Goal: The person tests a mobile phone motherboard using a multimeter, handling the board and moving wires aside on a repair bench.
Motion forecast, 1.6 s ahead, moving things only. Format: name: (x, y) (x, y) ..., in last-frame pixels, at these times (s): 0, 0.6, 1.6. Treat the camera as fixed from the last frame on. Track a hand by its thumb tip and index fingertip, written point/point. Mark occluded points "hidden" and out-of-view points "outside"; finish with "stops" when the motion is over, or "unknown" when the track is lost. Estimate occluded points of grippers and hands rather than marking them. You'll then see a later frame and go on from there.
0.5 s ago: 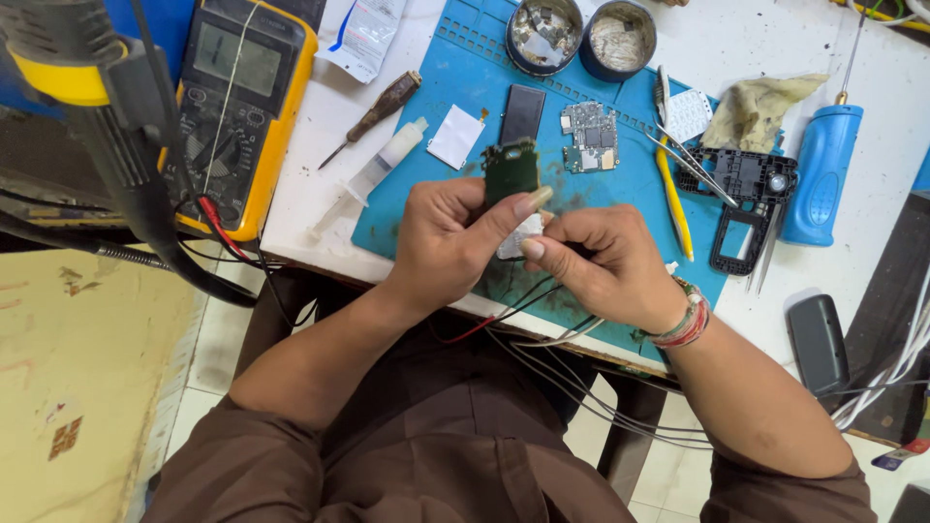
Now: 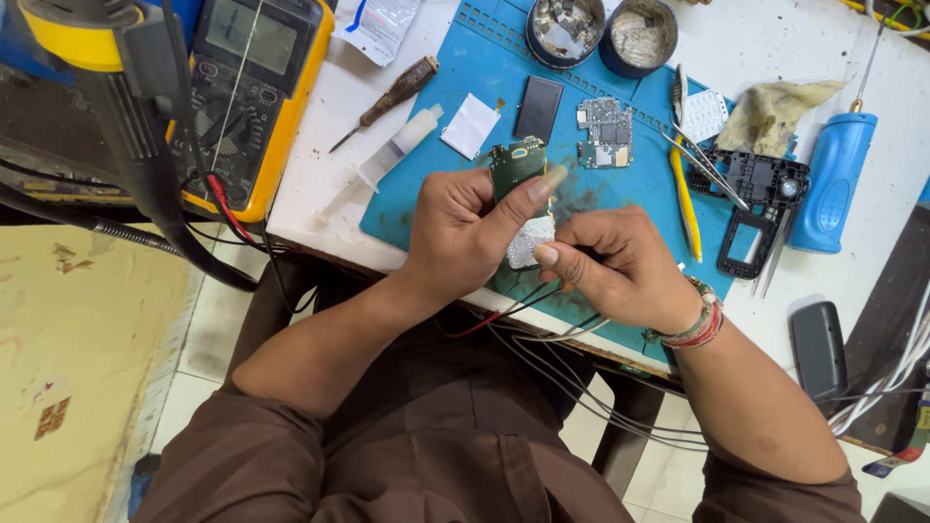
green phone motherboard with white keypad: (523, 200) (530, 197) (564, 180)
left hand: (539, 186)/(552, 199) (535, 196)/(532, 222) (541, 200)/(560, 170)
right hand: (544, 254)/(546, 267) (553, 246)/(564, 258) (603, 199)/(600, 193)

